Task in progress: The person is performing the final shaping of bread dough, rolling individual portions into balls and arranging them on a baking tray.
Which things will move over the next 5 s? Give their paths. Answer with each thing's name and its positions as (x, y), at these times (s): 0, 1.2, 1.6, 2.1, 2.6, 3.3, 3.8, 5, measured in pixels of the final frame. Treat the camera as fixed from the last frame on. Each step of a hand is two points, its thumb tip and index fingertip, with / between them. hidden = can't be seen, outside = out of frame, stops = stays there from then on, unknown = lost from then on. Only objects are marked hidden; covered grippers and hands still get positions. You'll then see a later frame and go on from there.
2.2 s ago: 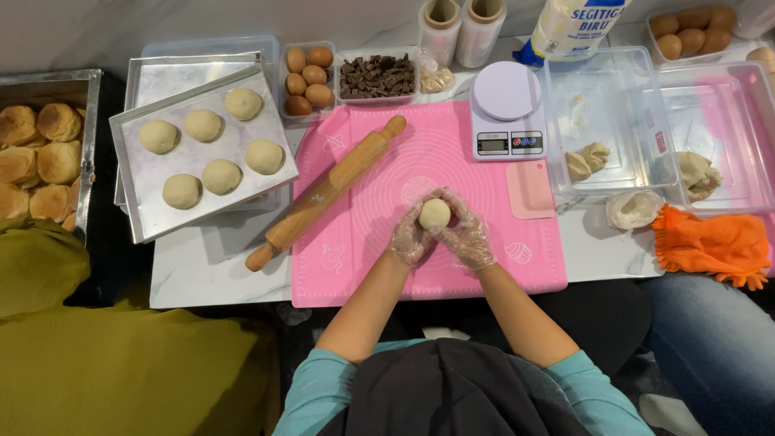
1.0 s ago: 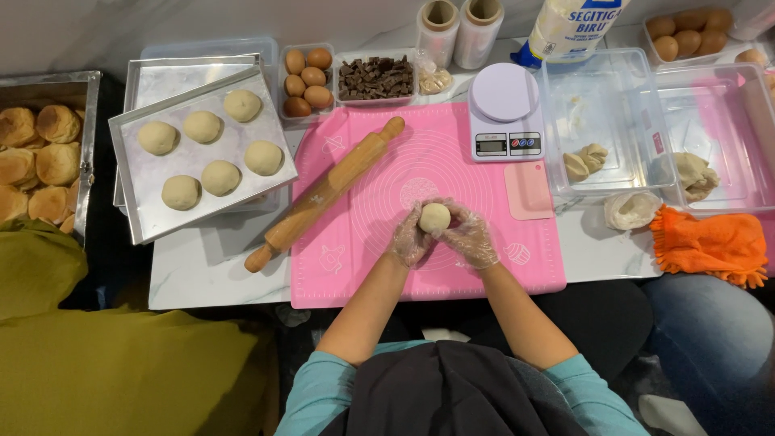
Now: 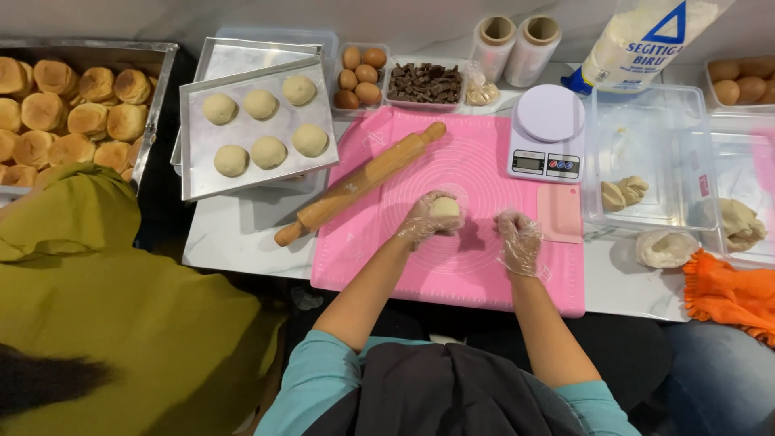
metal baking tray: (258, 128) (258, 128) (258, 127) (254, 138) (441, 213) (458, 240) stops
dough ball: (444, 212) (490, 226) (494, 226) (516, 220) (574, 246) (558, 256) (554, 255) (552, 252)
dough ball: (219, 108) (219, 108) (219, 107) (211, 110) (409, 170) (432, 200) (431, 205) (429, 210)
dough ball: (259, 104) (259, 104) (260, 103) (260, 107) (453, 184) (467, 218) stops
dough ball: (299, 90) (299, 90) (300, 90) (304, 94) (499, 190) (508, 224) stops
dough ball: (230, 160) (230, 160) (230, 160) (228, 169) (401, 236) (421, 259) stops
dough ball: (268, 151) (268, 151) (269, 152) (273, 162) (443, 248) (458, 271) stops
dough ball: (310, 139) (310, 139) (311, 140) (320, 148) (492, 257) (498, 281) stops
left hand: (458, 217)/(452, 194) (191, 190)/(198, 199) (223, 183)/(234, 180) (223, 205)/(231, 194) (383, 268)/(381, 266) (408, 285)/(413, 285) (439, 227)/(436, 189) (439, 225)/(438, 194)
right hand: (500, 212)/(495, 217) (506, 217)/(490, 210) (510, 219)/(493, 210) (531, 213)/(520, 201) (586, 223)/(573, 221) (547, 237)/(549, 236) (538, 235)/(540, 238) (543, 233)/(544, 231)

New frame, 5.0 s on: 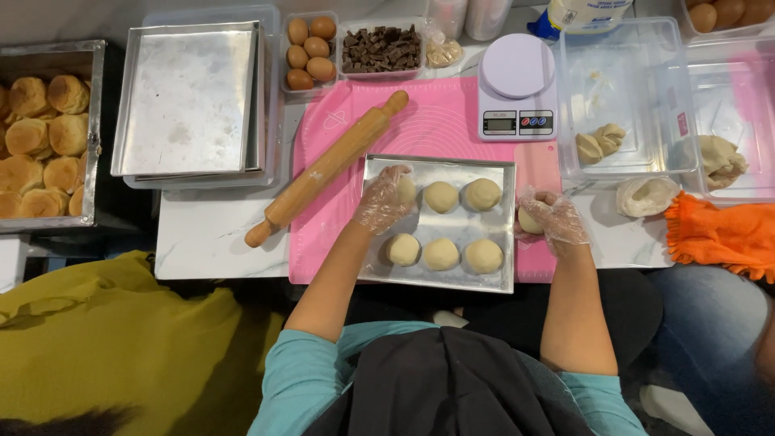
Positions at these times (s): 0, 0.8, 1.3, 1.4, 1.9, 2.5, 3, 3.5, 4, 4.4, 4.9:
dough ball: (533, 218) (532, 217) (531, 218) (531, 218) (531, 217) (532, 204) (403, 222) stops
dough ball: (403, 249) (403, 250) (396, 253) (394, 254) (392, 260) stops
left hand: (415, 205)/(410, 172) (415, 275)/(416, 231) (413, 268)/(408, 244) (410, 268)/(406, 243) (394, 225)/(399, 202) (406, 196)/(411, 175) (368, 214)/(373, 196) (386, 242)/(394, 205) (414, 236)/(408, 205) (408, 239)/(407, 208) (438, 278)/(433, 236)
right hand: (521, 199)/(523, 197) (521, 200)/(522, 197) (520, 200)/(521, 195) (521, 199)/(521, 195) (517, 195)/(514, 195) (535, 192)/(535, 176) (396, 239)/(406, 211) (410, 236)/(407, 197) (425, 225)/(421, 187) (419, 218)/(417, 195) (428, 218)/(424, 192)

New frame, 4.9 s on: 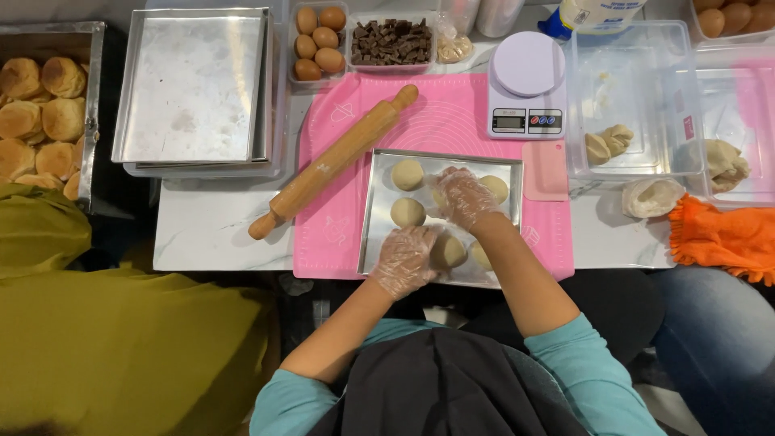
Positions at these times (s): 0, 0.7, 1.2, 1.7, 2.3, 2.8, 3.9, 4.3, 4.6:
dough ball: (492, 190) (492, 190) (493, 194) (493, 198) (494, 203) (496, 212) (490, 182) stops
left hand: (443, 274)/(439, 232) (453, 279)/(445, 242) (461, 281)/(455, 244) (470, 245)/(466, 217) (456, 222)/(455, 195) (453, 227)/(465, 189) (377, 205)/(377, 181) (370, 205)/(381, 188) (371, 206)/(382, 188)
right hand: (436, 213)/(431, 187) (438, 216)/(441, 193) (465, 200)/(460, 180) (478, 220)/(477, 181) (477, 216)/(490, 193) (488, 230)/(486, 210) (451, 258)/(455, 227) (457, 247)/(455, 236) (462, 255)/(453, 234)

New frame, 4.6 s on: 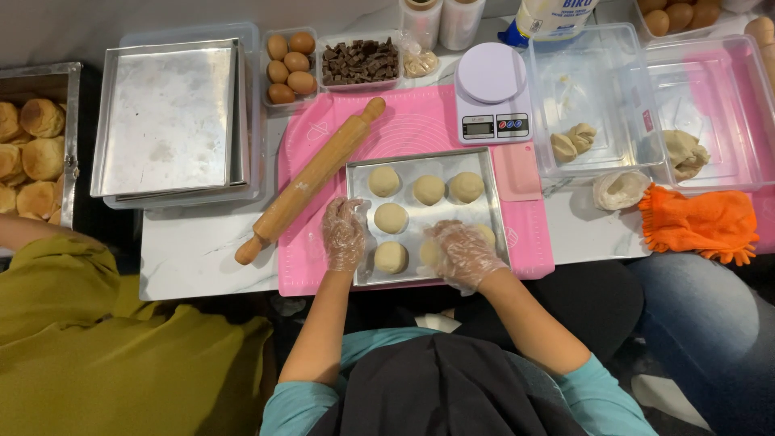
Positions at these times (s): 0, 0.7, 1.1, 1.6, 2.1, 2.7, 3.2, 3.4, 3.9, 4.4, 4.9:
left hand: (352, 219)/(361, 201) (447, 280)/(441, 236) (441, 274)/(444, 233) (446, 270)/(449, 237) (442, 215)/(435, 171) (435, 204)/(440, 183) (436, 209)/(439, 182) (431, 212)/(435, 188) (436, 199)/(441, 182) (435, 217)/(439, 187) (446, 273)/(445, 244)
right hand: (443, 260)/(433, 240) (468, 249)/(470, 228) (469, 260)/(469, 232) (467, 258)/(471, 236) (460, 210)/(463, 168) (455, 202)/(458, 183) (449, 201)/(457, 176) (452, 203)/(460, 172) (454, 200)/(458, 178) (471, 223)/(475, 195) (467, 260)/(471, 246)

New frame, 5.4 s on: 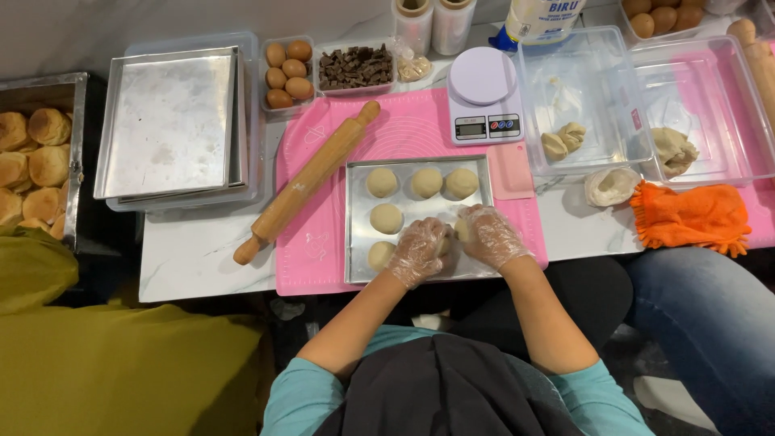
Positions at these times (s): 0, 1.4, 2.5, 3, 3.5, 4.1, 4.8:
dough ball: (470, 230) (466, 250) stops
left hand: (446, 259)/(450, 235) (435, 192)/(438, 170) (450, 198)/(449, 190) (441, 203)/(445, 189) (351, 214)/(345, 202) (367, 201)/(366, 179) (417, 212)/(414, 189)
right hand: (462, 238)/(464, 221) (446, 200)/(462, 170) (466, 220)/(470, 208) (445, 257)/(454, 242) (443, 204)/(440, 185) (438, 209)/(440, 174) (437, 205)/(442, 202)

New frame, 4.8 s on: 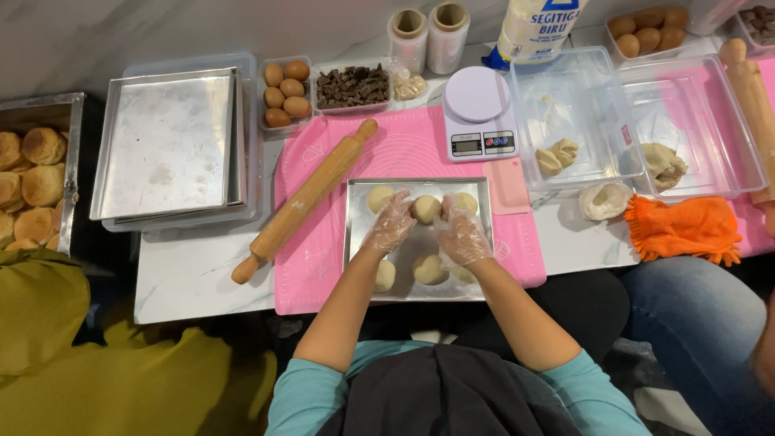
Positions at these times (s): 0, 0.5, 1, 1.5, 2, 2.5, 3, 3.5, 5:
left hand: (415, 224)/(412, 201) (410, 228)/(408, 192) (346, 231)/(345, 213) (351, 211)/(344, 212) (349, 209)/(345, 205) (350, 211)/(343, 200) (402, 245)/(389, 215) (404, 244)/(391, 219) (441, 278)/(427, 253)
right hand: (436, 218)/(441, 215) (440, 218)/(440, 193) (421, 286)/(409, 255) (463, 208)/(465, 190) (413, 223)/(418, 189) (424, 214)/(422, 189) (453, 242)/(455, 214) (433, 290)/(424, 262) (469, 280)/(467, 260)

